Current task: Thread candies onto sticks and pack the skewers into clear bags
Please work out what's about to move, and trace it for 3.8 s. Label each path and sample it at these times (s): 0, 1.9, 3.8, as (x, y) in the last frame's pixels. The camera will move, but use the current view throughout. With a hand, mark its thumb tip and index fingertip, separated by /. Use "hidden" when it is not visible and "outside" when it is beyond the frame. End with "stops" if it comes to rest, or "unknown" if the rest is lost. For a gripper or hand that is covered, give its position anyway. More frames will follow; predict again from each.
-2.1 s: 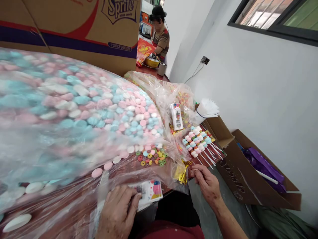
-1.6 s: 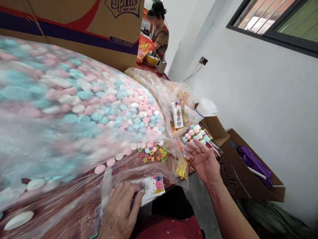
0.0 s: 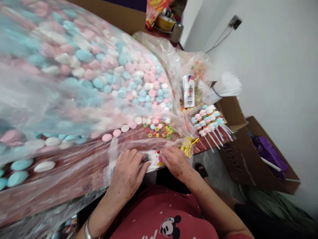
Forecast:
grey-brown metal mug: (177, 34) (177, 34) (208, 67)
dark round mug lid: (179, 25) hidden (231, 40)
left hand: (148, 160)/(144, 163) (143, 166)/(145, 171) (165, 154)/(161, 145)

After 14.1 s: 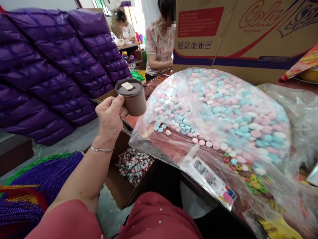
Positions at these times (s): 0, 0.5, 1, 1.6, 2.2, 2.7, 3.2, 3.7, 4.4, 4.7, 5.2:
grey-brown metal mug: (134, 100) (132, 103) (168, 121) stops
dark round mug lid: (129, 87) (130, 97) (166, 114) hidden hidden hidden hidden hidden hidden hidden hidden
clear printed candy bag: (211, 181) (211, 181) (211, 181) (211, 181) (211, 181) (218, 191) (233, 222) outside outside (241, 238) (231, 211)
packet of gold twist ties: (281, 229) (281, 229) (288, 231) outside outside stops
left hand: (125, 95)/(117, 111) (131, 102)/(130, 110) (201, 193)/(208, 201) (219, 167)/(222, 169) (218, 192)/(215, 187) (222, 186)/(216, 187) (233, 225)/(238, 222) (237, 233)/(228, 237) (236, 235)/(226, 236) (237, 235)/(227, 235) (231, 217)/(220, 214)

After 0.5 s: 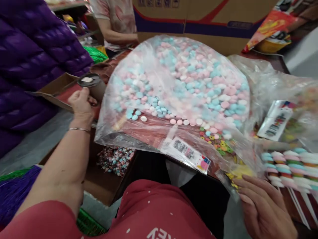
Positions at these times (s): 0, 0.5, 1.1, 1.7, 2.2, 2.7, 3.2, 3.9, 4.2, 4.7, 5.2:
grey-brown metal mug: (94, 89) (130, 102) stops
dark round mug lid: (88, 80) (127, 93) hidden hidden hidden hidden hidden hidden hidden hidden hidden
clear printed candy bag: (189, 154) (189, 154) (189, 154) (189, 154) (198, 162) (210, 184) (218, 198) (218, 196) (217, 192) (209, 175) (200, 162)
marshmallow candy skewer: hidden hidden hidden hidden hidden hidden hidden hidden hidden (305, 187) (267, 188)
packet of gold twist ties: (239, 177) (249, 177) (249, 183) (256, 189) stops
left hand: (89, 87)/(89, 98) (182, 171)/(188, 177) (198, 141)/(201, 142) (198, 162)/(196, 159) (201, 157)/(196, 159) (211, 186)/(214, 183) (214, 191)/(207, 197) (213, 192)/(206, 195) (214, 192)/(206, 194) (209, 181)/(200, 180) (202, 169)/(190, 166)
right hand: (241, 194)/(235, 190) (225, 187)/(218, 180) (255, 206)/(246, 203) (239, 210)/(233, 207) (238, 204)/(231, 200) (228, 193)/(221, 192) (235, 205)/(226, 204) (248, 209)/(239, 203) (306, 219)/(296, 208) (310, 213)/(297, 206) (317, 221)/(312, 214)

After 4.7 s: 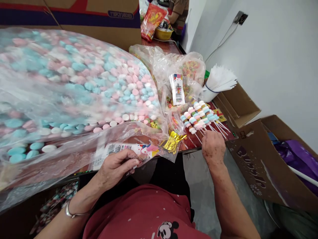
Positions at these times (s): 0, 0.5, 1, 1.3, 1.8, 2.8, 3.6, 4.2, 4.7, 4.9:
clear printed candy bag: (141, 155) (119, 152) (121, 151) (121, 152) (123, 154) (120, 156) (121, 165) (121, 164) (116, 181) (118, 197)
marshmallow candy skewer: (200, 121) (172, 137) (165, 138) (162, 141) (162, 143) (157, 150) (152, 156) (149, 156) (145, 163) (145, 171)
left hand: (139, 160)/(136, 164) (122, 157)/(120, 160) (125, 158)/(121, 162) (126, 159)/(121, 162) (127, 160)/(120, 163) (126, 160)/(118, 166) (128, 167)/(119, 169) (127, 165)/(119, 167) (132, 179)/(131, 178) (139, 194)/(137, 185)
right hand: (205, 134)/(202, 134) (195, 139)/(189, 138) (187, 141)/(182, 138) (187, 142)/(181, 140) (187, 142)/(181, 142) (186, 150)/(179, 150) (178, 149)/(174, 151) (175, 149)/(172, 152) (169, 151)/(168, 157) (168, 154)/(164, 156)

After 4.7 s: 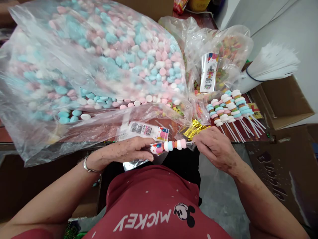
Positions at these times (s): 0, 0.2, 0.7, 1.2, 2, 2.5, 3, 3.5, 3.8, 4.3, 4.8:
clear printed candy bag: (144, 155) (147, 169) (151, 168) (152, 162) (152, 158) (156, 151) (158, 163) (154, 182) (159, 169) (163, 167) (158, 151)
marshmallow candy skewer: (168, 146) (168, 153) (161, 161) (157, 159) (151, 158) (156, 151) (158, 163) (154, 182) (159, 169) (163, 167) (158, 151)
left hand: (155, 158)/(152, 157) (162, 172)/(159, 165) (172, 173)/(169, 159) (159, 179)/(155, 166) (165, 142)/(164, 151) (161, 138)/(162, 142) (164, 150)/(160, 152) (170, 166)/(171, 172) (176, 156)/(167, 168) (182, 156)/(171, 166) (169, 147)/(169, 154)
right hand: (195, 140)/(193, 145) (196, 142)/(190, 143) (178, 147)/(182, 154) (180, 147)/(177, 149) (171, 139)/(163, 129) (158, 148)/(163, 137) (167, 154)/(167, 141) (172, 167)/(166, 168) (180, 154)/(173, 154) (181, 157)/(173, 154) (209, 135)/(204, 132)

